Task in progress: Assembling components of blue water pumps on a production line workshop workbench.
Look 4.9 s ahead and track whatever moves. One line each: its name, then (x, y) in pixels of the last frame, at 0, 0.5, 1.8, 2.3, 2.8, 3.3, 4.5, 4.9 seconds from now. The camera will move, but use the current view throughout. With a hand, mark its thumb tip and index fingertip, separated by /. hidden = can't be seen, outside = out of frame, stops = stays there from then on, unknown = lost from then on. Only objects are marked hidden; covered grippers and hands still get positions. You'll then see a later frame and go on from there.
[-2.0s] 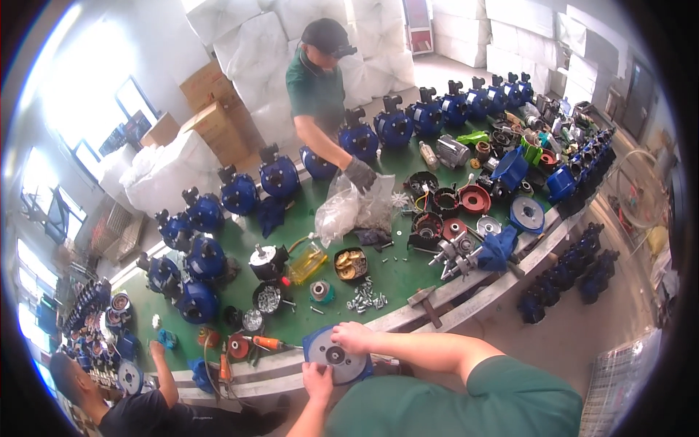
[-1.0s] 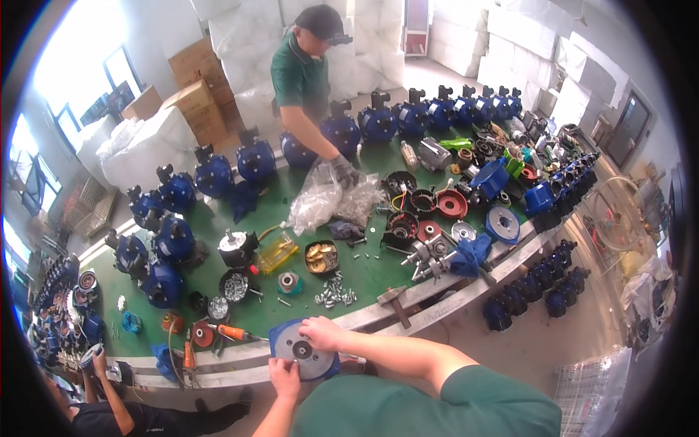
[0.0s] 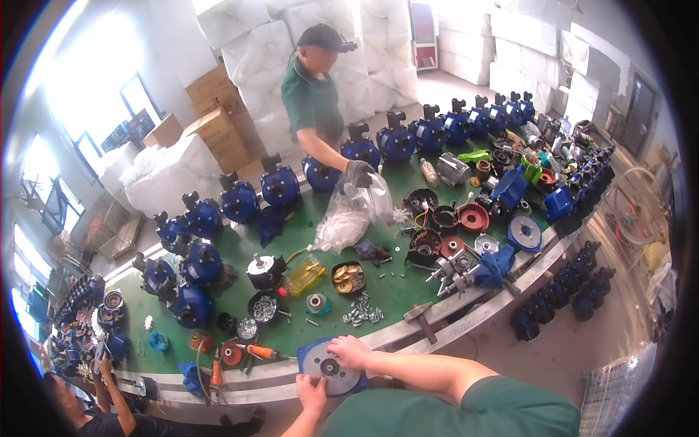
long silver bolt: (333, 354) (332, 353) (333, 359) (344, 348) (348, 351) (348, 355) (338, 353) (338, 353)
left hand: (324, 381)/(318, 382) (324, 382)/(321, 380) (325, 384)/(322, 384) (332, 375)/(327, 376) (330, 379)/(330, 376) (317, 330)/(320, 326) (296, 315)/(299, 311) (297, 312)/(298, 308)
right hand: (335, 357)/(331, 353) (333, 356)/(330, 352) (340, 364)/(338, 361) (347, 351)/(345, 350) (351, 352)/(349, 351) (352, 359)/(349, 354) (371, 369)/(371, 365) (361, 378)/(361, 374)

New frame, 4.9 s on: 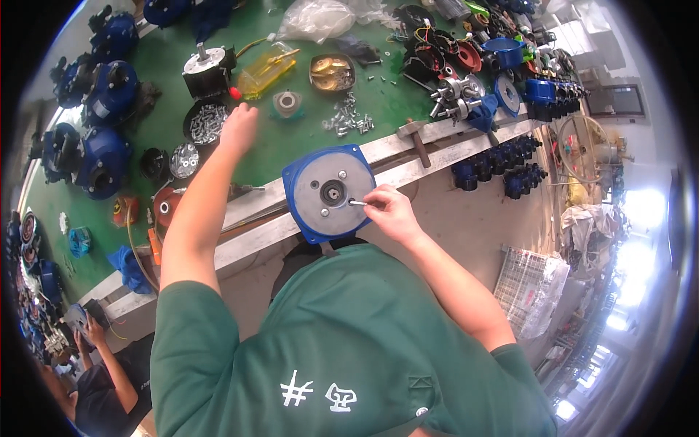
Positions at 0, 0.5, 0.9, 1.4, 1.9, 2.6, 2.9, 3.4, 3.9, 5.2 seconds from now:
long silver bolt: (358, 203) (347, 200) (344, 194) hidden hidden hidden (335, 192) (338, 194) (338, 195) hidden
left hand: (253, 123)/(254, 117) (300, 178)/(296, 169) (308, 181)/(306, 175) (295, 180)/(295, 177) (305, 177)/(296, 170) (293, 180)/(291, 178) (300, 182)/(296, 181) (308, 184)/(305, 181) (312, 185)/(304, 177) (301, 183)/(300, 177)
right hand: (367, 208)/(364, 201) (350, 205)/(350, 200) (350, 202)/(344, 194) (333, 196)/(330, 190) (331, 192)/(330, 185) (333, 197)/(333, 191) (337, 200)/(343, 197) (344, 203)/(348, 199) (346, 202)/(348, 198) (336, 202)/(339, 202)

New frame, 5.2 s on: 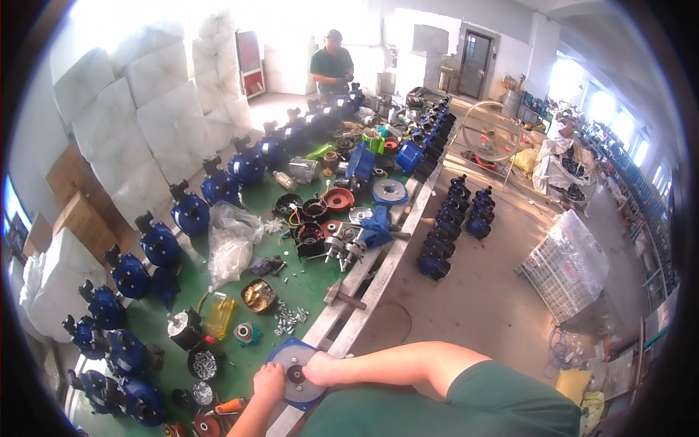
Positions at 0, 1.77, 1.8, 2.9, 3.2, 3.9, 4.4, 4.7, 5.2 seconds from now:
left hand: (282, 376)/(280, 373) (283, 379)/(281, 376) (284, 378)/(282, 375) (286, 373)/(284, 370) (285, 375)/(283, 372) (281, 378)/(279, 377) (278, 379)/(274, 379) (308, 383)/(302, 383) (317, 368)/(312, 371)
right hand: (314, 375)/(319, 374) (317, 376)/(317, 374) (318, 375)/(317, 373) (319, 371)/(323, 368) (316, 374)/(320, 370) (360, 355)/(361, 352) (372, 341)/(370, 337) (362, 343)/(361, 341) (321, 351)/(324, 351)

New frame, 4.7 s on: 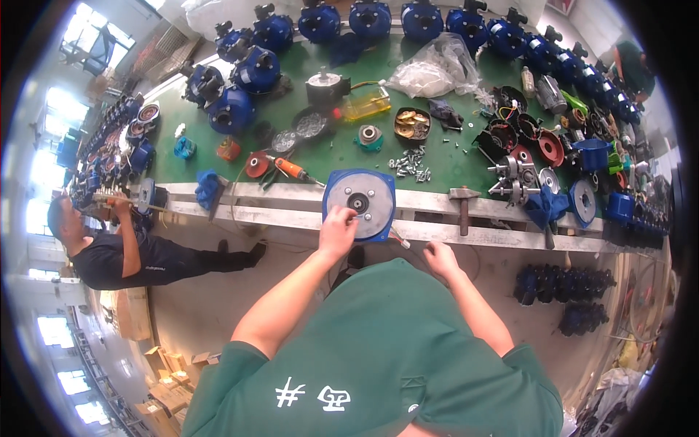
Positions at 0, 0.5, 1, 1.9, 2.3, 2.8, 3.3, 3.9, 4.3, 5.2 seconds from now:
left hand: (356, 221)/(353, 215) (376, 221)/(371, 218) (377, 223)/(377, 216) (382, 227)/(385, 221) (375, 222)/(378, 218) (349, 201)/(352, 192) (357, 195)/(352, 191) (361, 197)/(358, 192) (355, 195)/(354, 192) (340, 198)/(341, 192)
right hand: (425, 251)/(427, 248) (397, 216)/(399, 218) (402, 218)/(402, 218) (400, 219)/(400, 220) (394, 220)/(402, 215) (374, 224)/(378, 220) (378, 225)/(382, 225) (380, 225)/(385, 222) (377, 226)/(382, 224) (365, 224)/(361, 218)

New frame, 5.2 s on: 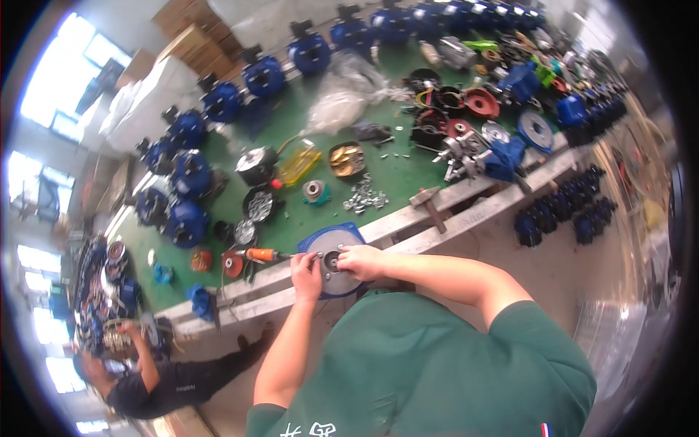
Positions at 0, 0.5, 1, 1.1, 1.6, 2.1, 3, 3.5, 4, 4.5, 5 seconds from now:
left hand: (316, 262)/(314, 257) (331, 281)/(323, 278) (326, 281)/(323, 282) (325, 281)/(322, 282) (318, 274)/(306, 266) (317, 246)/(299, 239) (313, 258)/(294, 249) (319, 276)/(302, 272) (314, 278)/(301, 267) (316, 283)/(287, 260) (318, 262)/(305, 247)
right hand: (349, 274)/(343, 271) (352, 273)/(349, 271) (346, 274)/(344, 271) (346, 274)/(344, 271) (340, 274)/(339, 272) (336, 274)/(338, 272) (335, 275)/(335, 273) (333, 250)/(326, 246) (331, 258)/(324, 254) (332, 254)/(329, 252) (332, 252)/(325, 248)

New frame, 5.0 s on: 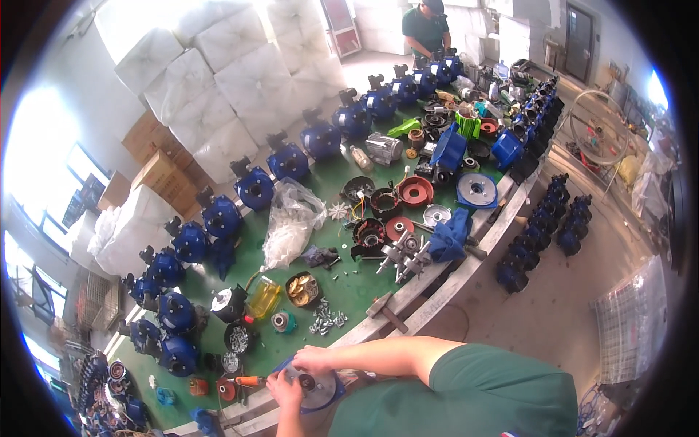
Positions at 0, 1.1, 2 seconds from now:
left hand: (298, 381)/(284, 371) (325, 403)/(306, 391) (326, 404)/(308, 392)
right hand: (308, 371)/(301, 369) (312, 369)/(301, 364) (319, 362)/(313, 341)

